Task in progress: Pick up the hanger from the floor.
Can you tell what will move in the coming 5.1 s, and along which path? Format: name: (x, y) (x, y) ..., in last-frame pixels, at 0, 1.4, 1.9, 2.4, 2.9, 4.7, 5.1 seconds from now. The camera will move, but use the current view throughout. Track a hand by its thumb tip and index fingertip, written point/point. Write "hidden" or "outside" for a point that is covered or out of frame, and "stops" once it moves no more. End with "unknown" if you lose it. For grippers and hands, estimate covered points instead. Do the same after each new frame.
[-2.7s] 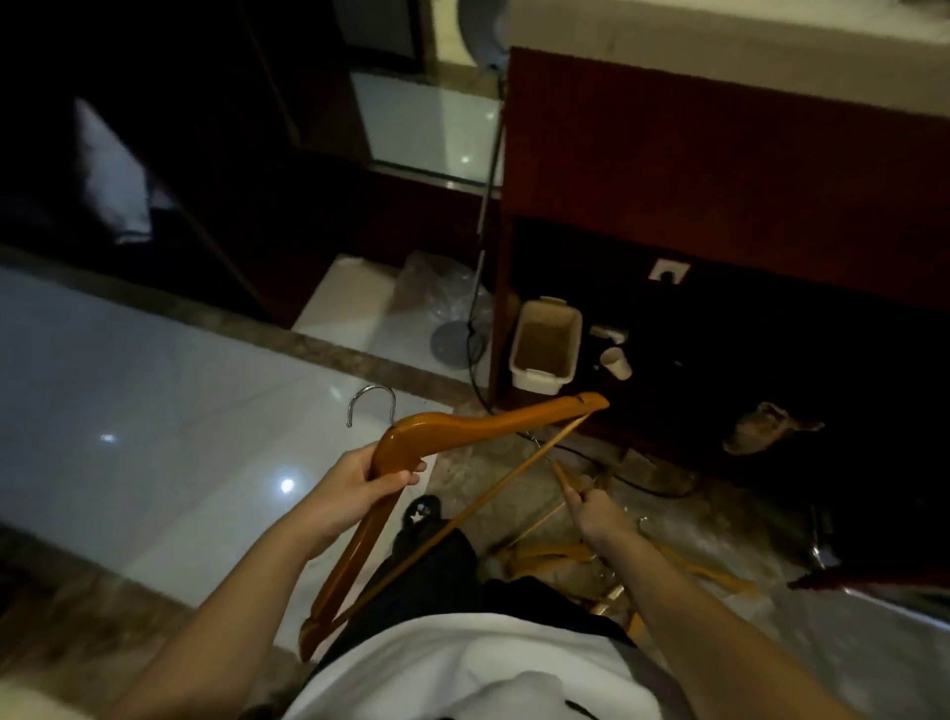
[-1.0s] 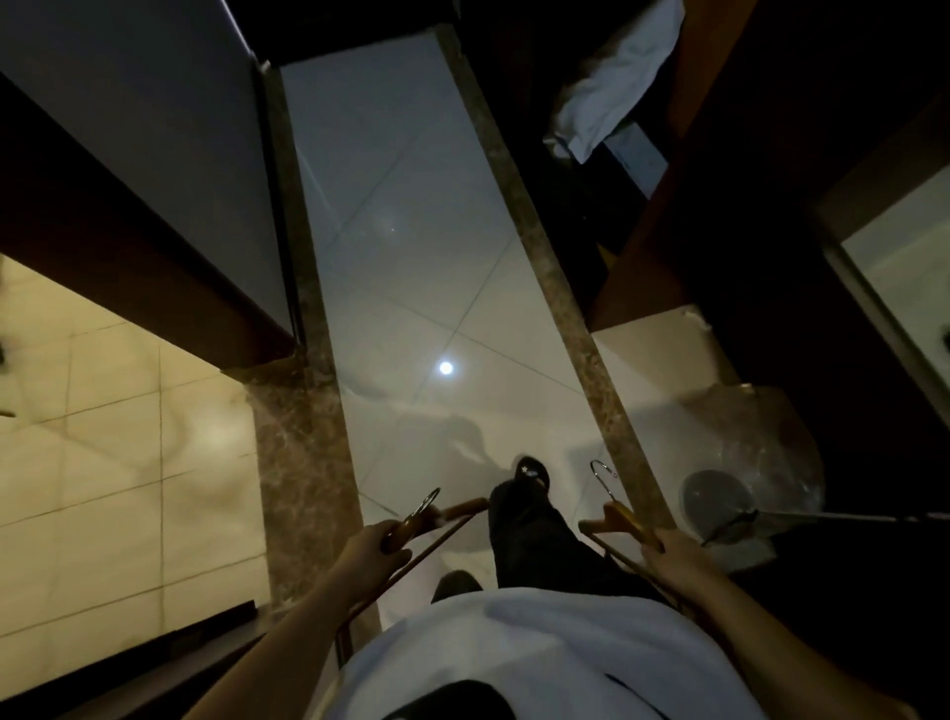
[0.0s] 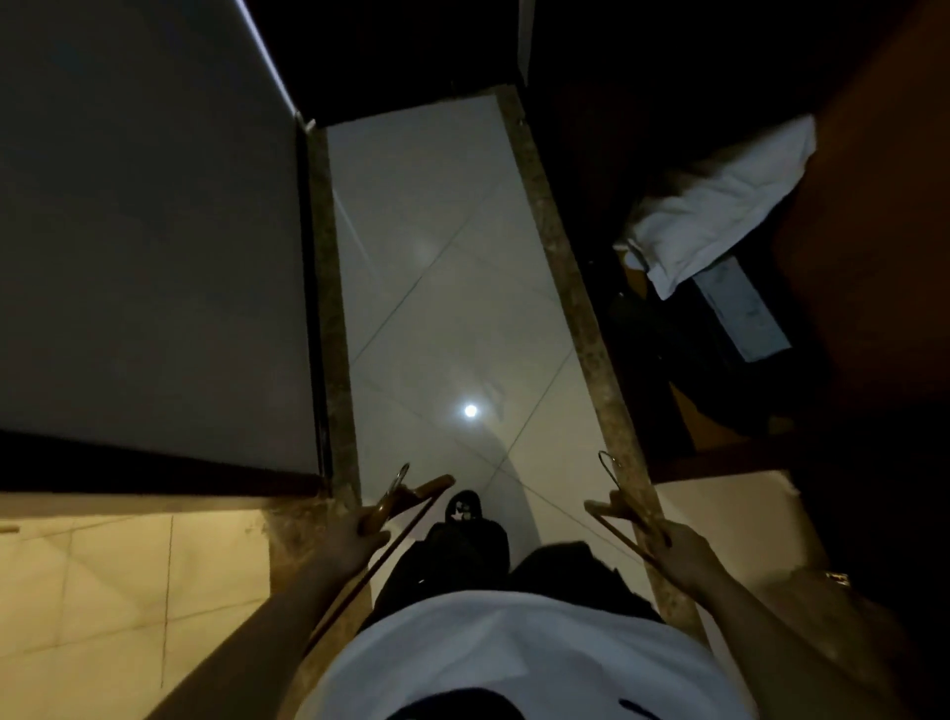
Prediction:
orange wooden hanger: (383, 509) (648, 31) outside outside outside hidden hidden
pale wooden hanger: (631, 508) (769, 152) (899, 74) outside outside hidden hidden
left hand: (383, 534)/(382, 523) (629, 83)/(631, 75) outside outside outside unknown
right hand: (644, 531)/(638, 534) (759, 162)/(745, 160) (852, 45)/(903, 68) outside outside unknown

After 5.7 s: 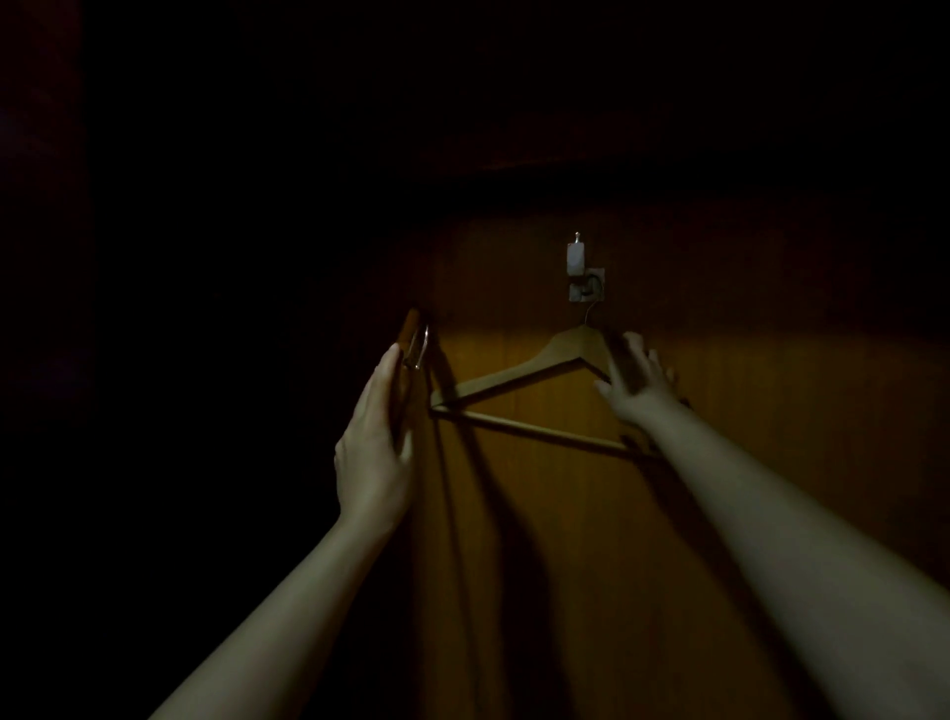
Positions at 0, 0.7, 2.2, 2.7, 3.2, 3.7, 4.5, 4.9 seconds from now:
orange wooden hanger: (404, 379) (352, 482) (570, 330) (575, 336) (580, 343) (580, 343) hidden hidden
left hand: (424, 406)/(394, 334) (319, 517)/(320, 441) (547, 354)/(548, 310) unknown
right hand: (596, 380)/(611, 335) (396, 524)/(388, 421) (602, 345)/(609, 295) unknown

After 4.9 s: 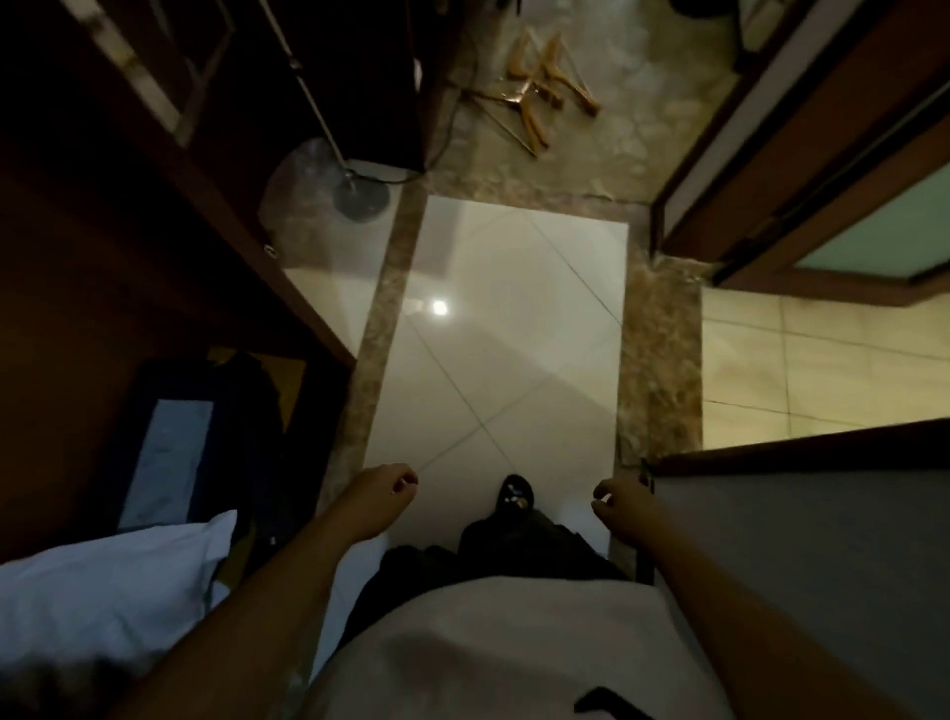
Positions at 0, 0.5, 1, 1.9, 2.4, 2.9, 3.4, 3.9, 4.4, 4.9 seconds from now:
left hand: (410, 484)/(414, 485) (484, 423)/(480, 424) (464, 261)/(461, 273) (597, 39)/(591, 54) outside/(531, 9) outside outside outside (534, 56)/(521, 63) (529, 95)/(514, 105)
right hand: (590, 500)/(593, 497) (673, 475)/(678, 493) (581, 235)/(577, 245) (697, 94)/(687, 108) outside/(642, 2) outside outside outside (546, 42)/(543, 48) (525, 77)/(518, 80)

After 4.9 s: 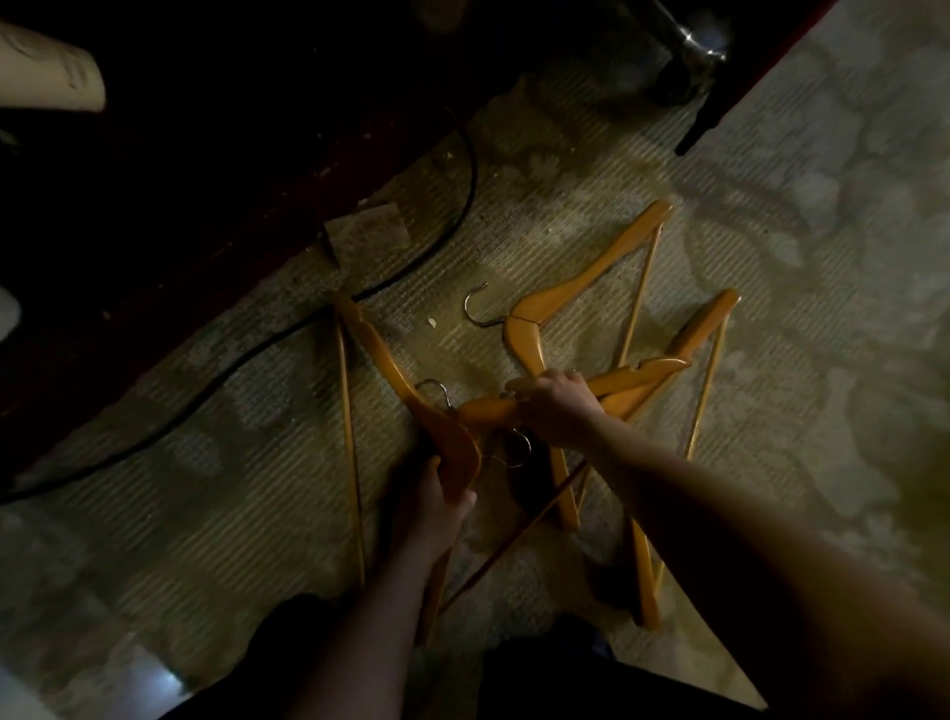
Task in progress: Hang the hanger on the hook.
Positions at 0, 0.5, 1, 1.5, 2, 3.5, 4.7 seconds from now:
orange wooden hanger: (454, 445) (446, 452) (348, 495) hidden hidden hidden hidden
wooden hanger with dark bar: (490, 413) (510, 427) (628, 491) hidden hidden hidden hidden
left hand: (473, 487)/(432, 451) (471, 491)/(442, 469) (396, 599)/(413, 581) unknown
right hand: (515, 408)/(502, 386) (535, 428)/(543, 421) (725, 592)/(704, 561) unknown

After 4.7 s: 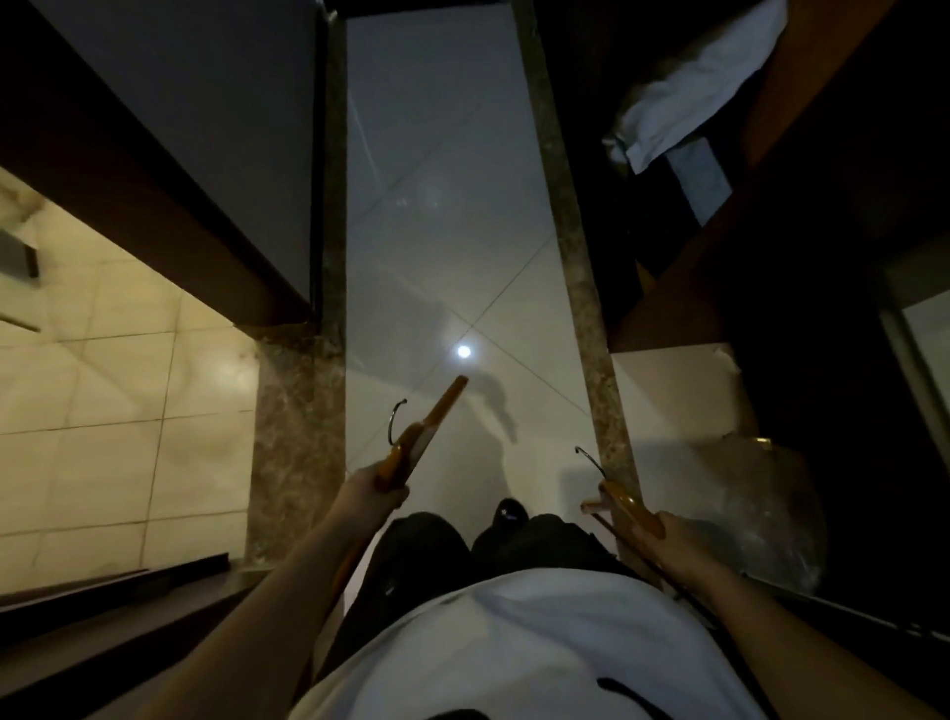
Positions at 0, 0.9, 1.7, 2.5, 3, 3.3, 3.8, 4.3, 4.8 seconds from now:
orange wooden hanger: (399, 460) (277, 222) (422, 50) outside outside outside outside outside outside
wooden hanger with dark bar: (623, 502) (458, 197) (557, 71) (668, 20) outside outside outside outside outside
left hand: (404, 492)/(404, 477) (271, 240)/(274, 241) (410, 61)/(415, 57) outside outside outside outside outside outside
right hand: (624, 520)/(631, 533) (466, 216)/(465, 226) (561, 75)/(564, 90) unknown

